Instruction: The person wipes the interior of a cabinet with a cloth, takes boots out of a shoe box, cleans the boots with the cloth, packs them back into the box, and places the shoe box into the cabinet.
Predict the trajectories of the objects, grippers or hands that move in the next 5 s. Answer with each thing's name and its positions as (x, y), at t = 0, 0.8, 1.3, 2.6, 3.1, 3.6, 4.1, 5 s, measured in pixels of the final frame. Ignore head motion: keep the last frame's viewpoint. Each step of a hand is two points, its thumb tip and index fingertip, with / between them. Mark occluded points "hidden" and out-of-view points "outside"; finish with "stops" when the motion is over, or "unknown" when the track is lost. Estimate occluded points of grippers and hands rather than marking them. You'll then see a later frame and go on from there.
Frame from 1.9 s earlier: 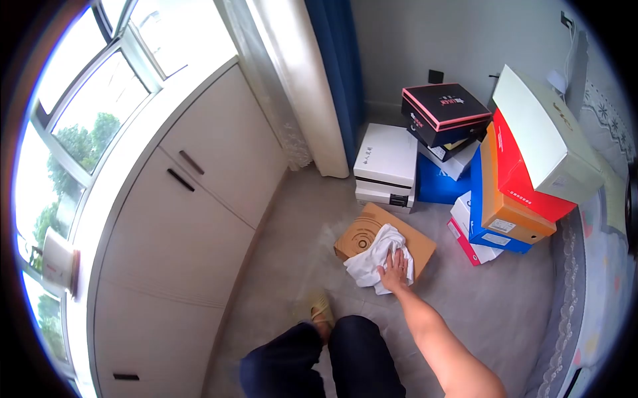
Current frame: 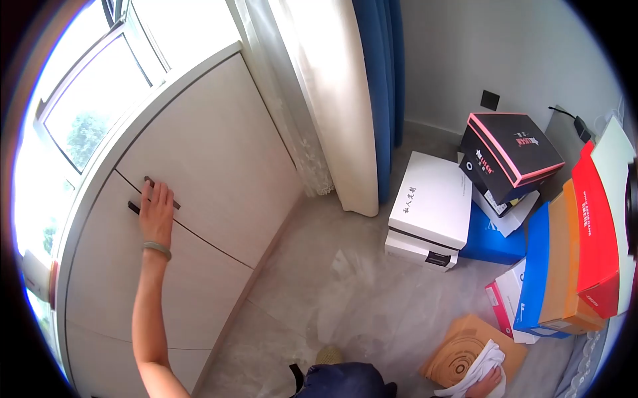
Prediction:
white cloth: (480, 370) (482, 366) (461, 347) (194, 170) (168, 174) (209, 139) (238, 144) (205, 186)
white cabinet door: (214, 159) (313, 132) (336, 113) (348, 119) stops
left hand: (167, 202)/(169, 189) (364, 131)/(363, 125) (363, 173)/(367, 142) (212, 165)/(204, 160) (180, 161)/(173, 163) (226, 134)/(218, 130) (257, 147)/(249, 137) (229, 184)/(217, 174)
right hand: (476, 371)/(493, 364) (482, 368)/(495, 361) (474, 345)/(480, 338) (346, 264)/(346, 248) stops

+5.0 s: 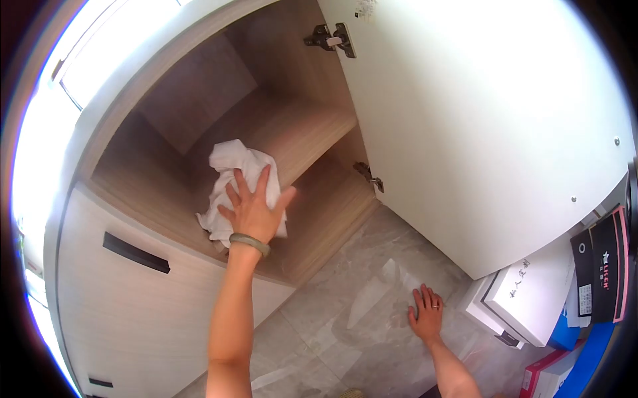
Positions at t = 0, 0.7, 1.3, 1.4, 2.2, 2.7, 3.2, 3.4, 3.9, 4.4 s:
white cloth: (242, 189) (307, 232) (268, 207) (272, 202) (346, 218) (317, 249) (321, 253) (358, 299) outside outside
left hand: (282, 192)/(264, 171) (323, 229)/(309, 217) (267, 187)/(254, 187) (274, 183)/(260, 182) (344, 238)/(363, 219) (317, 265)/(332, 249) (320, 270)/(318, 255) (345, 300)/(350, 285) outside outside
right hand: (412, 310)/(417, 291) (413, 307)/(416, 289) (413, 306)/(416, 288) (413, 306)/(416, 288) (414, 308)/(418, 290) outside/(417, 393) outside outside unknown

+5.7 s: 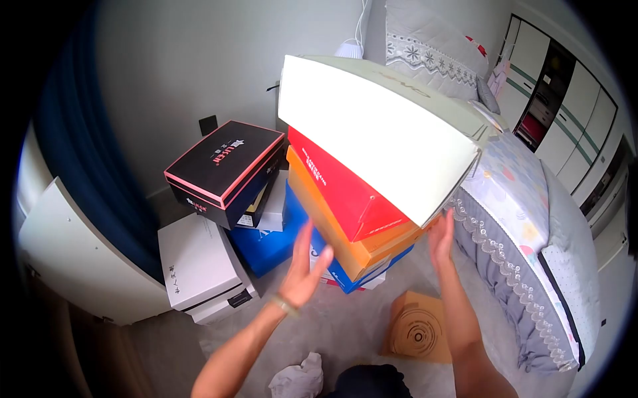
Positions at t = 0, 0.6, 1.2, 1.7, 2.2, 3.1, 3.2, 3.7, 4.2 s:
stack of orange, red and pale green shoe boxes: (369, 169) (397, 185) (490, 277) (467, 312) (463, 307) stops
blue shoe box with white logo: (334, 261) (334, 261) (334, 261) (334, 261) (352, 215) (347, 230) (349, 231) (372, 210) (415, 216)
left hand: (330, 258)/(310, 226) (369, 256)/(339, 234) (452, 336)/(434, 297) (423, 353)/(414, 324) (368, 281)/(359, 283) (343, 289)/(331, 289) (352, 290)/(332, 293) (379, 302)/(357, 283) (360, 314)/(358, 305)
right hand: (446, 213)/(433, 205) (461, 234)/(454, 226) (510, 323)/(505, 317) (489, 360)/(485, 357) (439, 386)/(433, 390) (398, 271)/(386, 276) (399, 270)/(384, 276) (418, 242)/(402, 245) (430, 235)/(410, 231)

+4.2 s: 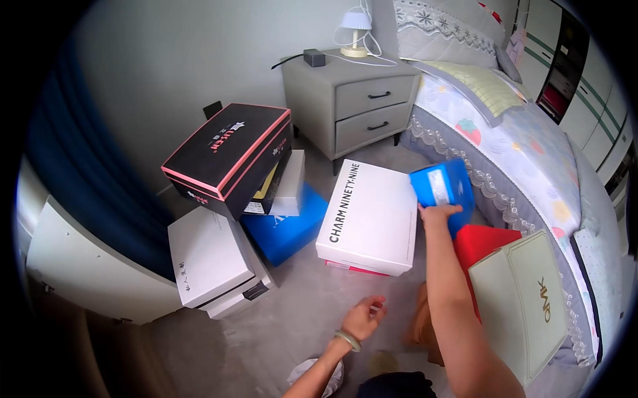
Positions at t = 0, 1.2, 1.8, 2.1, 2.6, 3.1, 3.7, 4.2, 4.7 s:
white cloth: (315, 376) (315, 376) (315, 376) (315, 376) (315, 376) (315, 376) (315, 376) (295, 394) outside
blue shoe box with white logo: (444, 194) (438, 225) stops
white CHARM NINETY-NINE box lid: (371, 212) (323, 291) (321, 327) (318, 324) (318, 323) (325, 307) (322, 302) (358, 244) (347, 255)
white shoe box base: (363, 261) (328, 303) (325, 338) (322, 336) (325, 339) (325, 361) (284, 343) (290, 350) (290, 350)
left hand: (383, 308)/(381, 298) (299, 341)/(289, 329) (308, 379)/(296, 370) (307, 373)/(297, 367) (279, 368)/(287, 366) (321, 387)/(320, 375) (300, 390)/(304, 384) outside outside
right hand: (459, 214)/(437, 210) (371, 317)/(370, 305) (367, 348)/(366, 330) (360, 338)/(359, 327) (376, 309)/(368, 311) (376, 269)/(369, 270) (394, 254)/(380, 257) (396, 264)/(387, 256) (352, 302)/(353, 294)

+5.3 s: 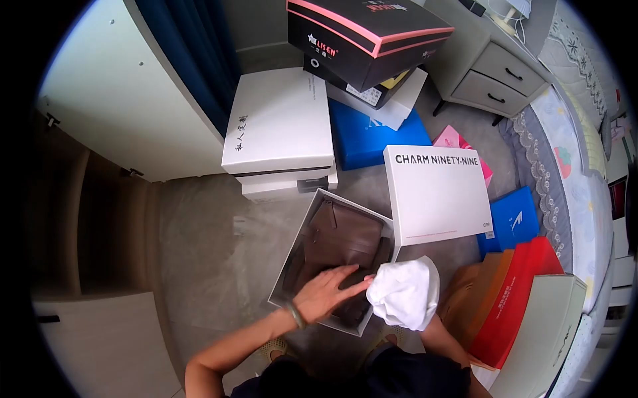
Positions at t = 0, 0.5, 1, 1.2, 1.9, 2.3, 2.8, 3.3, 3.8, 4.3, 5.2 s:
white cloth: (404, 293) (409, 277) (399, 270) (391, 266) (358, 277) (373, 225) (331, 394) (274, 388) (271, 385) (270, 388) (281, 190)
brown leather boot: (339, 249) (342, 255) (313, 302) (303, 323) (271, 330) (234, 381) outside (184, 368) (254, 367) (265, 345) (249, 318)
left hand: (344, 299)/(368, 278) (324, 261)/(337, 247) (296, 251)/(322, 238) (256, 243)/(276, 237) (65, 276)/(58, 259) (162, 325)/(154, 285) (229, 284)/(184, 279) (203, 349)/(201, 347) (258, 347)/(256, 346) (282, 327)/(282, 326) (277, 201)/(275, 188)
right hand: (374, 305)/(375, 295) (390, 278)/(396, 269) (382, 277)/(391, 264) (369, 276)/(380, 262) (338, 293)/(332, 287) (397, 231)/(396, 218) outside/(295, 384) (203, 381)/(240, 375) outside (225, 370)/(228, 356) (291, 244)/(280, 233)

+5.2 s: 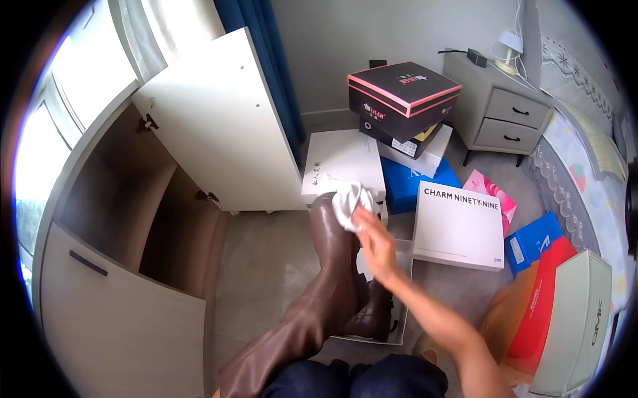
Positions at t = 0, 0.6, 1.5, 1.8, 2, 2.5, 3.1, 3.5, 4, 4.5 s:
white cloth: (351, 204) (310, 211) (252, 291) (256, 208) (271, 253) (293, 201) (347, 243) (365, 261) (242, 237) (311, 276)
brown leather boot: (314, 298) (296, 306) (275, 296) (280, 283) (270, 313) (285, 277) (278, 289) (243, 294) (259, 291) (269, 293)
left hand: (347, 211)/(345, 204) (313, 260)/(313, 248) (283, 284)/(283, 271) (278, 277)/(276, 263) (278, 276)/(277, 262) (277, 281)/(275, 266) (272, 286)/(271, 271) (264, 314)/(275, 303) (269, 286)/(278, 276) (266, 303)/(263, 284)
right hand: (358, 237)/(351, 224) (314, 262)/(306, 253) (291, 322)/(276, 318) (280, 250)/(267, 237) (281, 314)/(264, 305) (327, 230)/(326, 213) (328, 273)/(324, 266) (368, 259)/(372, 246) (279, 277)/(271, 260) (310, 279)/(310, 262)

